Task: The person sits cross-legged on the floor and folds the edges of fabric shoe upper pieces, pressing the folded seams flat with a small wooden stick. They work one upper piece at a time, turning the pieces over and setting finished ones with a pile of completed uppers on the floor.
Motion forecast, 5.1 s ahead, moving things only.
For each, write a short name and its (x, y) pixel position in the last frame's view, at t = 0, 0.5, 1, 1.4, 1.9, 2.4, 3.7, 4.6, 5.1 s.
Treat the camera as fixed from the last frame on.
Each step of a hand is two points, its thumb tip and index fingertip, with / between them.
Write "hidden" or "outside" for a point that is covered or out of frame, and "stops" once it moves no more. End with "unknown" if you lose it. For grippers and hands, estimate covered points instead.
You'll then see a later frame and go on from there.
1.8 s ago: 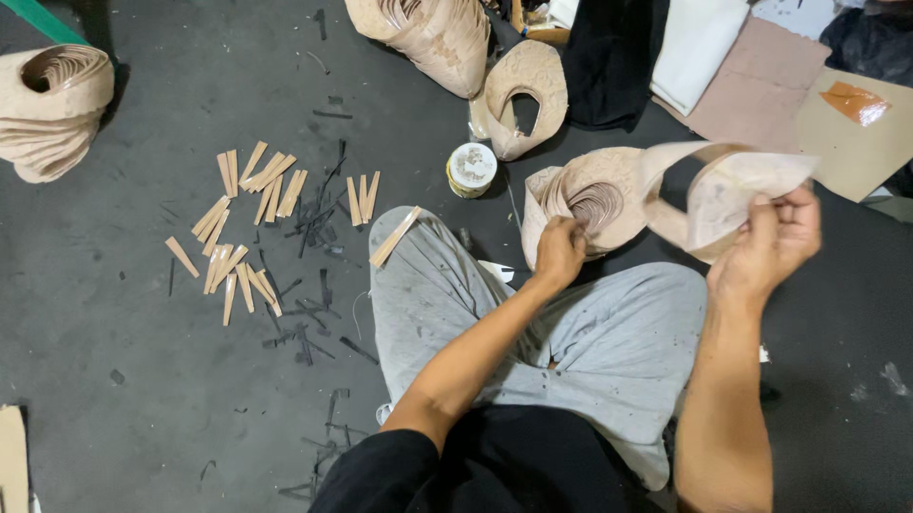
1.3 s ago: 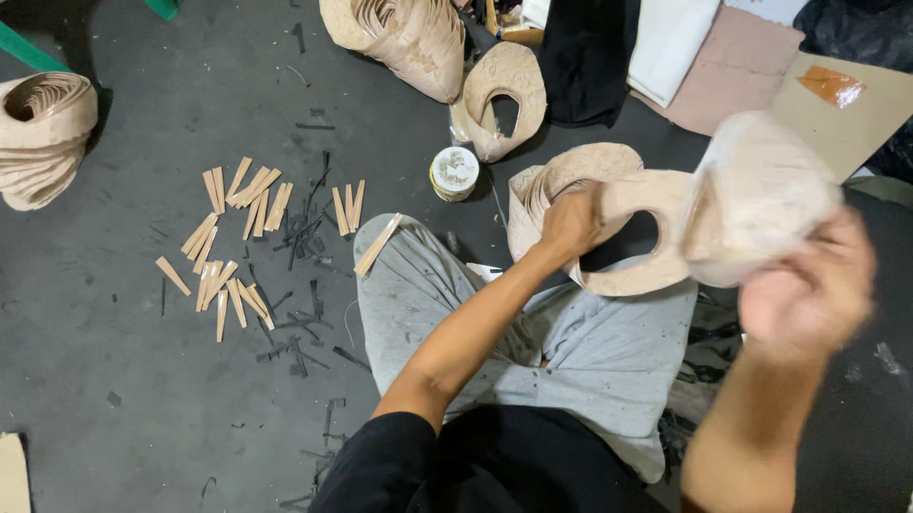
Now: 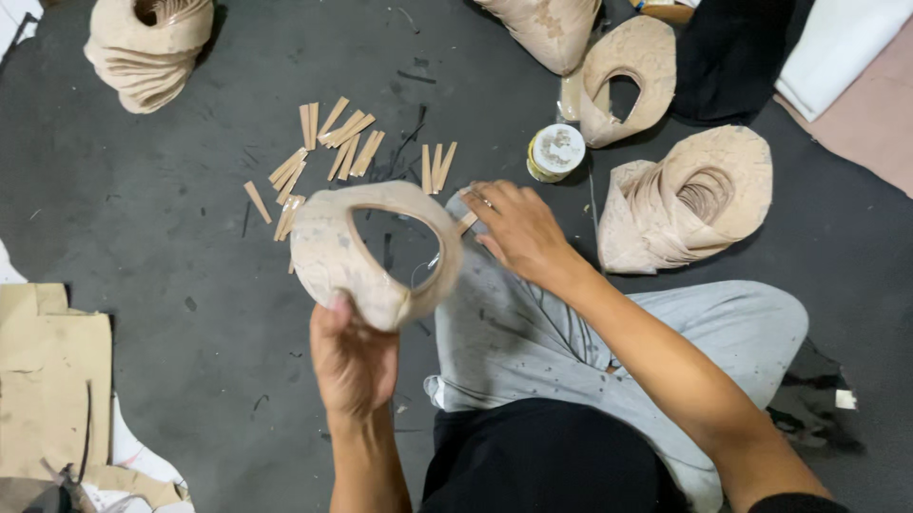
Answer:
beige lace shoe upper: (368, 254) (519, 232) (570, 267) (547, 273) (531, 294) (526, 315) (514, 335) (527, 312) (579, 323)
flat tan tapered strip: (465, 222) (729, 260) (762, 296) (673, 264) (628, 299) (609, 331) (589, 379) (566, 325) (552, 344)
left hand: (342, 302)/(354, 264) (534, 273)/(528, 230) (582, 285)/(586, 262) (555, 288)/(562, 269) (541, 311)/(545, 291) (536, 330)/(540, 313) (543, 358)/(534, 331) (527, 330)/(526, 308) (500, 349)/(519, 319)
right hand: (493, 231)/(475, 202) (716, 263)/(712, 248) (684, 295)/(698, 269) (628, 277)/(640, 251) (595, 302)/(608, 279) (583, 326)/(594, 307) (569, 358)/(578, 348) (601, 311)/(612, 285) (670, 347)/(653, 322)

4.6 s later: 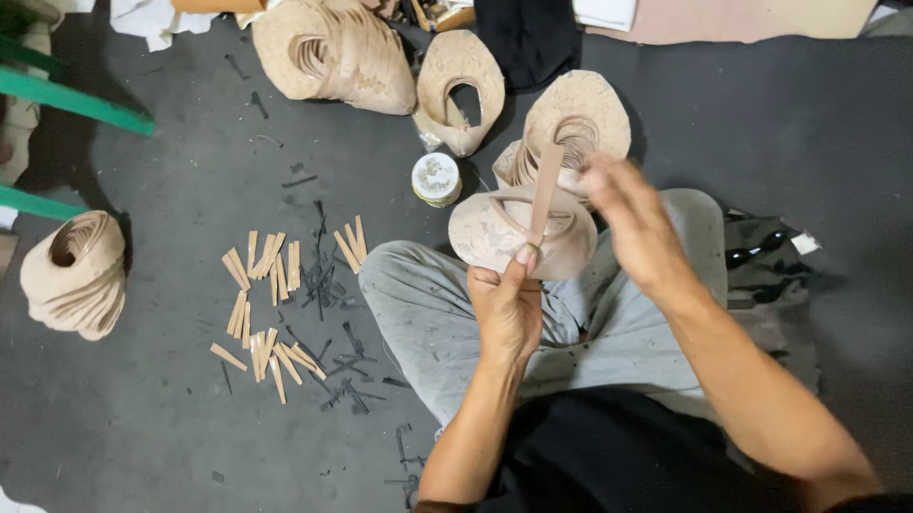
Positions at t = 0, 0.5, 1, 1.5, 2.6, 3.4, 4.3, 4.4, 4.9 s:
beige lace shoe upper: (516, 234) (574, 208) (722, 137) (682, 169) (591, 415) (618, 411) (606, 401) (590, 398) (612, 409)
flat tan tapered strip: (545, 195) (541, 211) hidden hidden (571, 308) (575, 336) (575, 304) (572, 296) (576, 314)
left hand: (527, 252)/(513, 231) (504, 281)/(510, 243) (512, 266)/(528, 225) (529, 279)/(540, 252) (540, 326)/(555, 311) (547, 329)/(550, 311) (543, 322)/(544, 304) (539, 317)/(545, 301) (550, 333)/(549, 307)
right hand: (592, 186)/(590, 156) (686, 170)/(655, 165) (669, 240)/(672, 177) (676, 275)/(582, 284) (591, 291)/(577, 269) (596, 358)/(598, 333) (590, 330)/(582, 291) (591, 317)/(580, 273) (578, 299)/(571, 278)

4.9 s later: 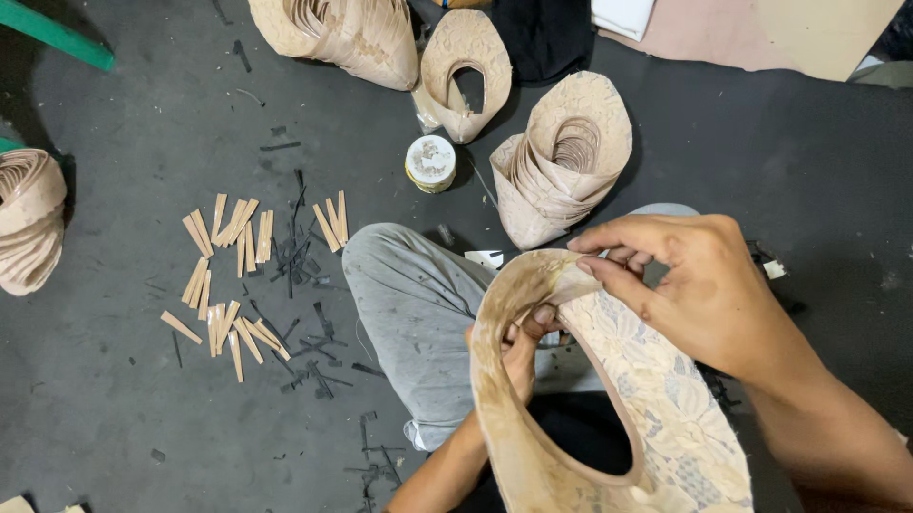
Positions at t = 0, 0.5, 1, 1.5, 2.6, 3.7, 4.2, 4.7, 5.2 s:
beige lace shoe upper: (606, 388) (611, 394) (592, 394) (587, 390) (628, 391) (619, 397) (632, 401) (626, 402) (594, 407)
flat tan tapered strip: (576, 285) (582, 284) (567, 279) (564, 273) (574, 303) (563, 294) (559, 286) stops
left hand: (542, 306)/(542, 280) (563, 307)/(567, 285) (553, 305)/(559, 279) (549, 300)/(553, 277) (555, 298)/(554, 284) (550, 295)/(557, 291) (549, 296)/(552, 290) (551, 296)/(555, 298) (544, 301)/(557, 289)
right hand: (586, 265)/(580, 242) (593, 267)/(588, 231) (584, 260)/(579, 231) (592, 253)/(578, 237) (595, 327)/(592, 303) (574, 324)/(583, 304) (572, 305)/(578, 287) (564, 305)/(573, 292) (573, 295)/(542, 208)

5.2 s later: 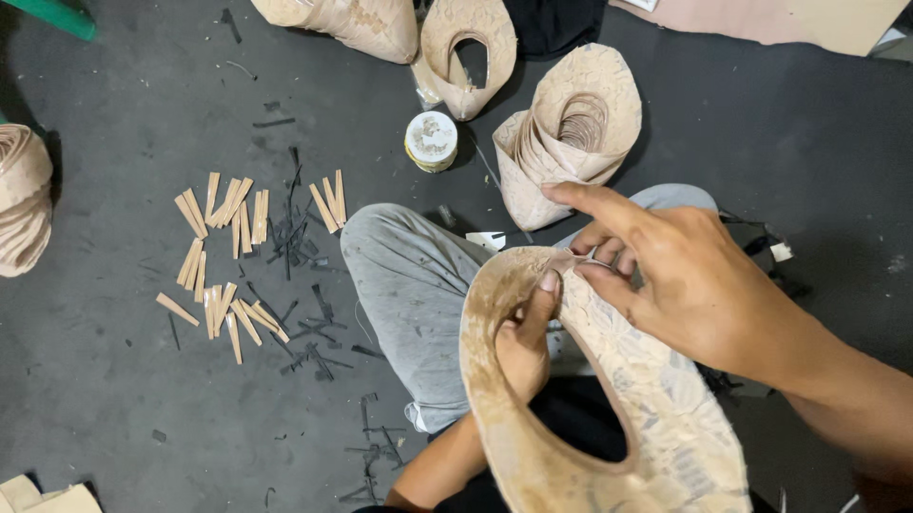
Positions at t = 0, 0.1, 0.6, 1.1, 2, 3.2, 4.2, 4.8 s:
beige lace shoe upper: (602, 388) (597, 394) (627, 381) (622, 383) (624, 392) (586, 336) (581, 239) (563, 188)
left hand: (551, 280)/(563, 269) (554, 278)/(564, 267) (547, 275)/(552, 271) (542, 278)/(537, 269) (553, 286)/(554, 280) (531, 269)/(533, 253) (502, 194)/(511, 185) (540, 223)/(540, 213)
right hand: (582, 274)/(551, 183) (582, 274)/(548, 181) (570, 278)/(558, 213) (579, 290)/(543, 258) (573, 268)/(546, 213) (571, 255)/(556, 230) (573, 173)/(557, 147) (597, 195)/(564, 183)

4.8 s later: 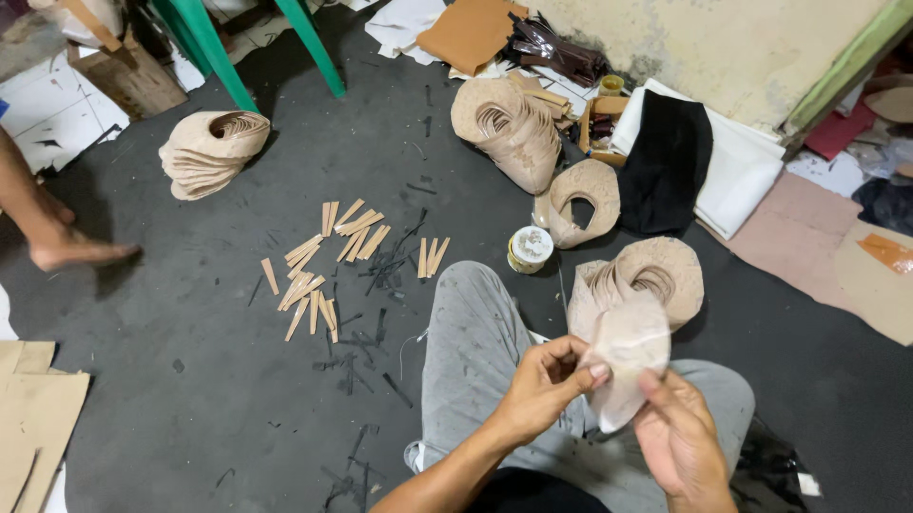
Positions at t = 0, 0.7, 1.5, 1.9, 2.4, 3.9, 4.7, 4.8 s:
beige lace shoe upper: (628, 356) (631, 412) (611, 401) (603, 373) (646, 314) (627, 443) (623, 342) (624, 340)
left hand: (601, 372)/(603, 365) (569, 387)/(578, 401) (594, 419)/(601, 414) (587, 384)/(595, 378) (555, 337)/(578, 387) (571, 379)/(575, 361) (573, 352)/(575, 356) (569, 349)/(570, 358)
right hand: (652, 375)/(626, 355) (648, 411)/(624, 390) (623, 432)/(601, 414) (620, 402)/(600, 382) (629, 409)/(621, 395) (641, 393)/(622, 360) (621, 385)/(602, 366) (618, 385)/(602, 366)

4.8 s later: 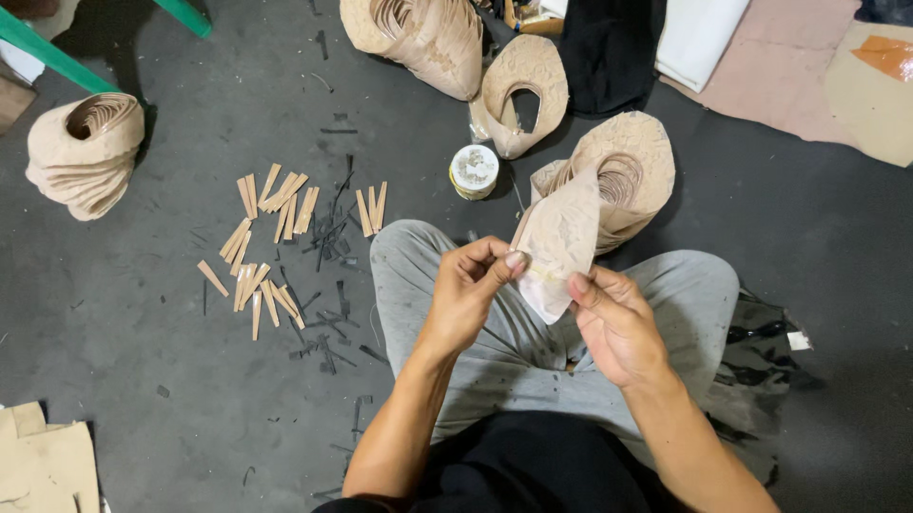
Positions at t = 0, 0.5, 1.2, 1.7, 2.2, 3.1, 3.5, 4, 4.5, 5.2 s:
beige lace shoe upper: (556, 249) (707, 199) (637, 178) (617, 33) (525, 94) stops
beige lace shoe upper: (625, 165) (625, 165) (625, 165) (625, 165) (644, 178) (613, 193) (708, 265) (769, 231) (748, 237) outside
left hand: (521, 257)/(525, 265) (468, 252)/(453, 217) (429, 265)/(418, 244) (450, 266)/(444, 251) (453, 255)/(447, 241) (561, 253)/(559, 255) (597, 279)/(597, 277) (622, 294)/(617, 283) (613, 285)/(608, 279) (548, 243)/(504, 215)
right hand: (580, 281)/(561, 264) (729, 220)/(734, 204) (623, 201)/(622, 193) (590, 96)/(584, 89) (630, 221)/(647, 198) (629, 261)/(628, 246) (643, 295)/(641, 279) (700, 292)/(688, 286) (694, 294)/(682, 277) outside

